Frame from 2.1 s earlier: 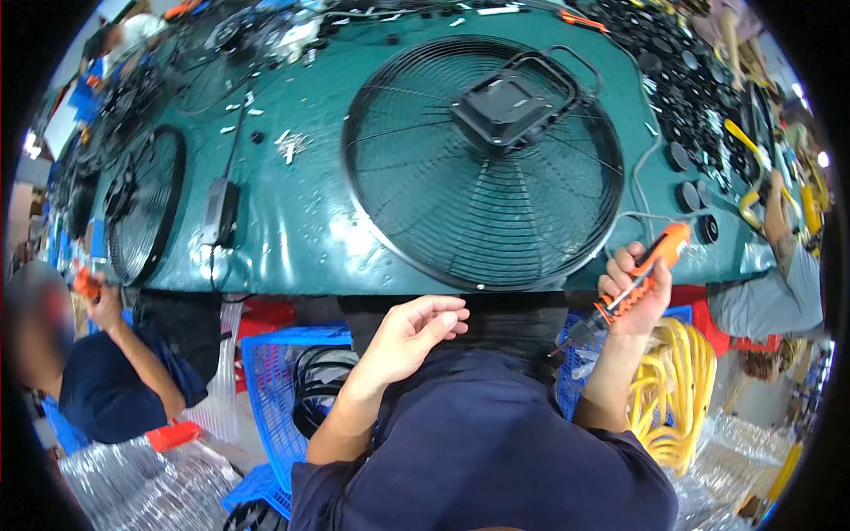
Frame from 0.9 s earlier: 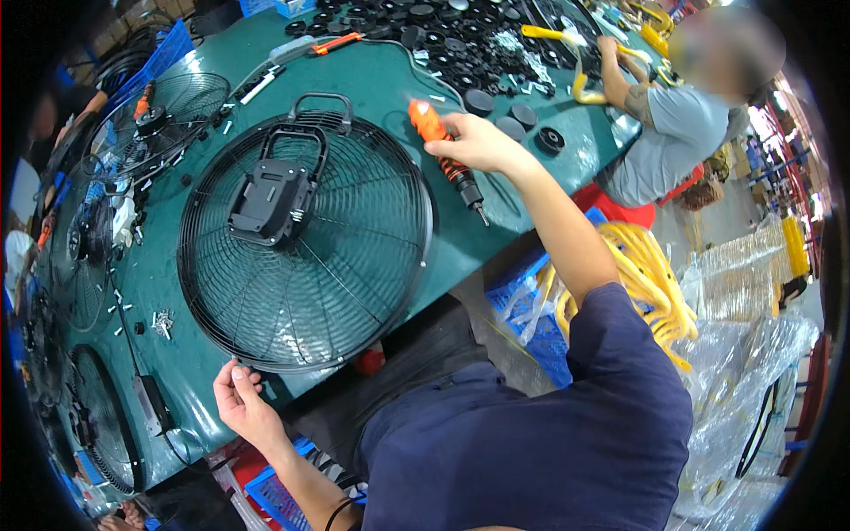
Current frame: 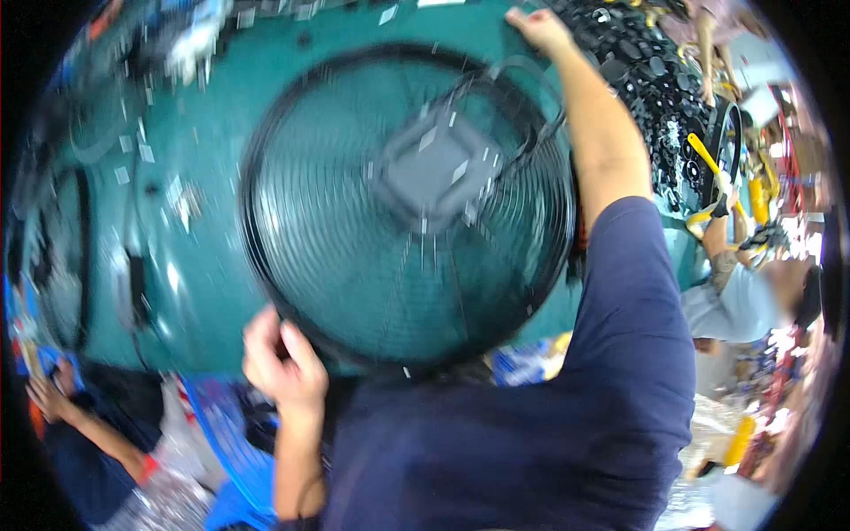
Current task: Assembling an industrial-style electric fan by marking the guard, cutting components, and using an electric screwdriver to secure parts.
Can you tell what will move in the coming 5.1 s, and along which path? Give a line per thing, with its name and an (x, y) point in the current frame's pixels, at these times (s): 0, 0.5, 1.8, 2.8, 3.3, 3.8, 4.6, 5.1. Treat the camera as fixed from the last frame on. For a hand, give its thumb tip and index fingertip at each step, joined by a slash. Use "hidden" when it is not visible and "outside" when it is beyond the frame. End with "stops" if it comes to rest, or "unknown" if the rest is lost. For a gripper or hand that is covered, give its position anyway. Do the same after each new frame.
orange and black utility knife: (615, 69) (688, 151) (463, 416) (437, 433) (423, 433) (432, 442) (434, 433) (414, 434)
left hand: (283, 324)/(272, 309) (283, 306)/(268, 294) (371, 323)/(370, 278) (357, 309)/(369, 266) (342, 306)/(362, 267) unknown
right hand: (510, 18)/(532, 18) (707, 161)/(672, 133) (483, 417)/(461, 404) (448, 427)/(426, 414) (430, 422)/(415, 416) (447, 423)/(416, 422) (441, 426)/(421, 391) (416, 425)/(409, 413)

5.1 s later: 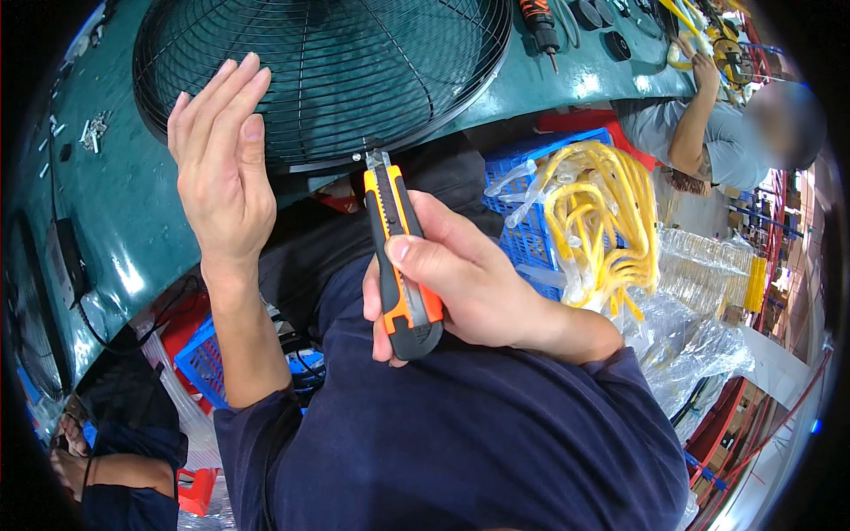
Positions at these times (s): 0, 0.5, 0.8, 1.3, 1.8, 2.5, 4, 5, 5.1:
orange electric screwdriver: (537, 15) (537, 15) (537, 15) (537, 15) outside (646, 29) (436, 90) (672, 65) (675, 51)
orange and black utility knife: (400, 255) (434, 225) (444, 224) (524, 249) (517, 35) stops
right hand: (398, 239)/(384, 233) (448, 172)/(408, 203) (475, 179)/(425, 189) (557, 255)/(509, 224) (544, 17)/(545, 6) (670, 18)/outside (736, 195)/outside unknown

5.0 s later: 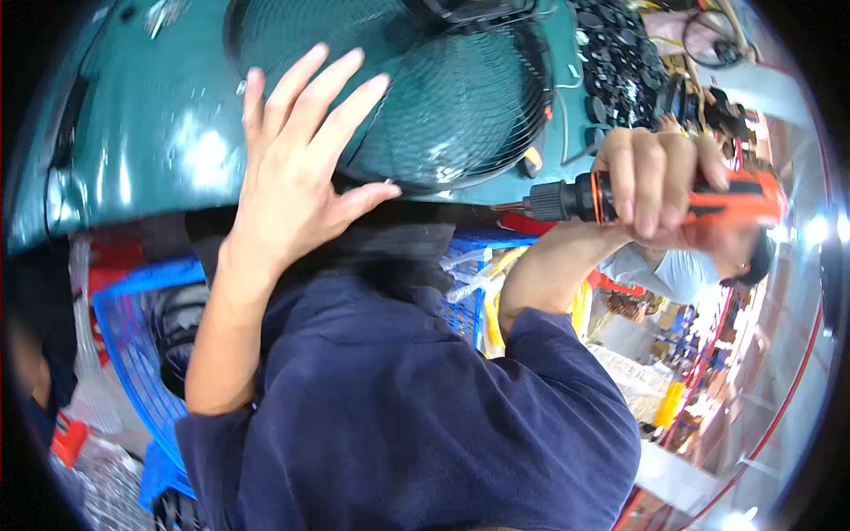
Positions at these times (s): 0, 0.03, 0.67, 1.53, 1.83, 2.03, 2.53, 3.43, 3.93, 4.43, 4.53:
orange electric screwdriver: (651, 199) (657, 190) (566, 116) stops
white paint marker: hidden hidden outside outside outside (623, 184) (568, 308) (454, 233) (454, 232) (457, 232) (462, 234)
black marker cap: hidden hidden outside (485, 50) (460, 142) (439, 216) (384, 354) (229, 83) stops
left hand: (372, 187)/(390, 80) (377, 184)/(386, 79) (296, 145)/(257, 97) (295, 145)/(265, 117) (270, 178)/(249, 137) (418, 287)/(405, 197) (383, 356)/(354, 342) (272, 85)/(276, 86) stops
right hand: (726, 249)/(721, 171) (725, 230)/(710, 154) (580, 70)/(571, 76) outside outside (600, 245)/(562, 199) (560, 308)/(536, 300) (415, 214)/(422, 189) (415, 207)/(423, 184) stops

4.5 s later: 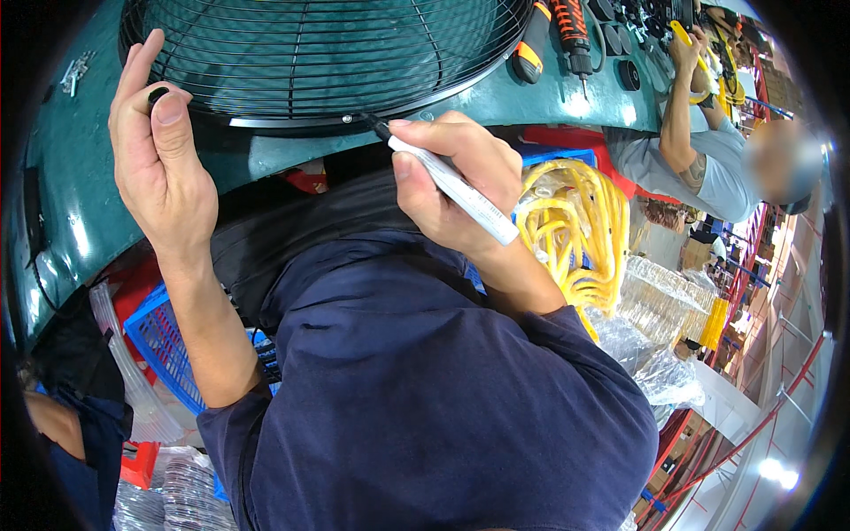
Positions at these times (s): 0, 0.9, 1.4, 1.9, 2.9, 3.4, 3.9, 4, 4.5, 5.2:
white paint marker: (444, 183) (437, 182) (446, 181) (453, 179) (495, 172) (445, 166) (463, 176) (445, 182) (422, 219) (59, 152)
black marker cap: (158, 96) (159, 100) (162, 99) (165, 100) (157, 98) (316, 215) (329, 230) (336, 234) (338, 278) (65, 239)
left hand: (171, 90)/(188, 86) (169, 93)/(185, 88) (172, 88)/(185, 88) (179, 87)/(187, 91) (144, 126)/(152, 106) (335, 219)/(334, 198) (354, 235)/(350, 209) (355, 239)/(349, 212) (365, 278)/(341, 261) (75, 223)/(62, 222)
right hand: (397, 153)/(398, 125) (390, 152)/(390, 126) (395, 150)/(397, 126) (397, 150)/(399, 125) (432, 149)/(433, 132) (358, 181)/(368, 191) (397, 167)/(405, 187) (387, 174)/(398, 193) (356, 206)/(363, 243) (328, 36)/outside

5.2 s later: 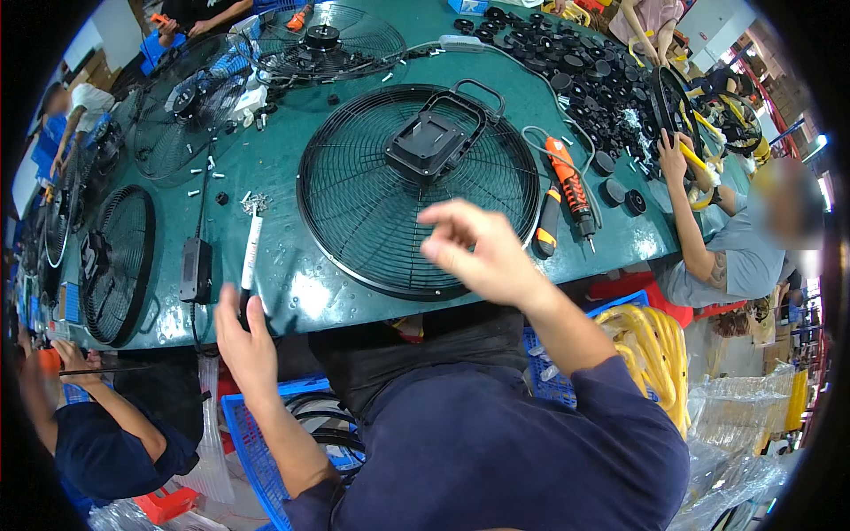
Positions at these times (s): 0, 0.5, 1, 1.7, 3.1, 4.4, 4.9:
black wire fan guard with motor housing: (418, 190) (418, 189) (429, 176) (444, 159) (440, 161) stops
white paint marker: (251, 252) (213, 245) stops
black marker cap: (244, 305) (216, 280) stops
left hand: (254, 300)/(238, 294) (352, 300)/(353, 291) (342, 238)/(363, 194) (362, 194)/(395, 152) (362, 170)/(402, 143) (344, 168)/(413, 161) (342, 177)/(444, 169)
right hand: (428, 250)/(426, 218) (406, 167)/(418, 104) (418, 101)/(421, 73) (431, 85)/(422, 73) (422, 80)/(416, 79) (417, 85)/(412, 78) (426, 89)/(421, 77)

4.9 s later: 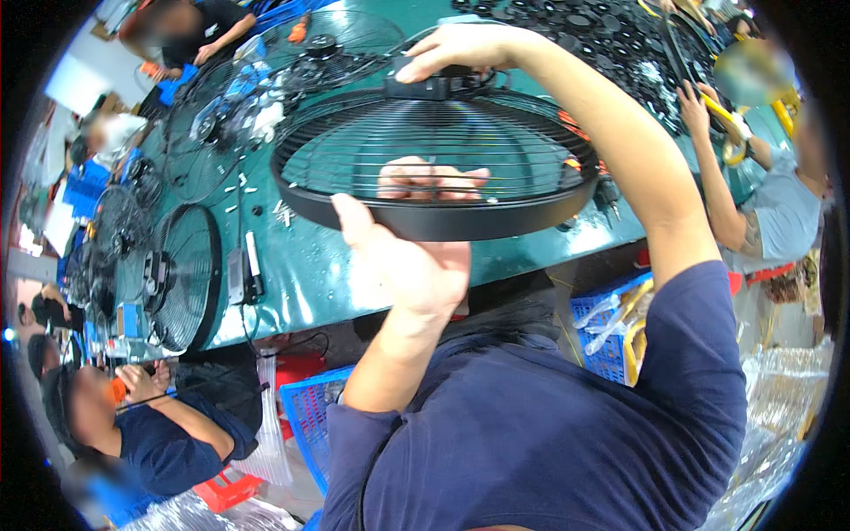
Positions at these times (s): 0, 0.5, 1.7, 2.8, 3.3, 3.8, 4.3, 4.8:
black wire fan guard with motor housing: (433, 154) (428, 158) (432, 153) (451, 168) (511, 116) (530, 98) (491, 114) (449, 140)
left hand: (329, 193)/(415, 169) (325, 207)/(418, 179) (391, 172)/(443, 166) (545, 253)/(560, 240) (391, 269)/(388, 266) (399, 248)/(401, 244) (408, 183)/(428, 170) (407, 250)/(410, 228)
right hand: (405, 86)/(406, 72) (412, 83)/(412, 68) (432, 73)/(430, 56) (486, 118)/(453, 66) (536, 83)/(523, 19) (583, 56)/(564, 0) (562, 78)/(529, 8) (519, 103)/(477, 25)

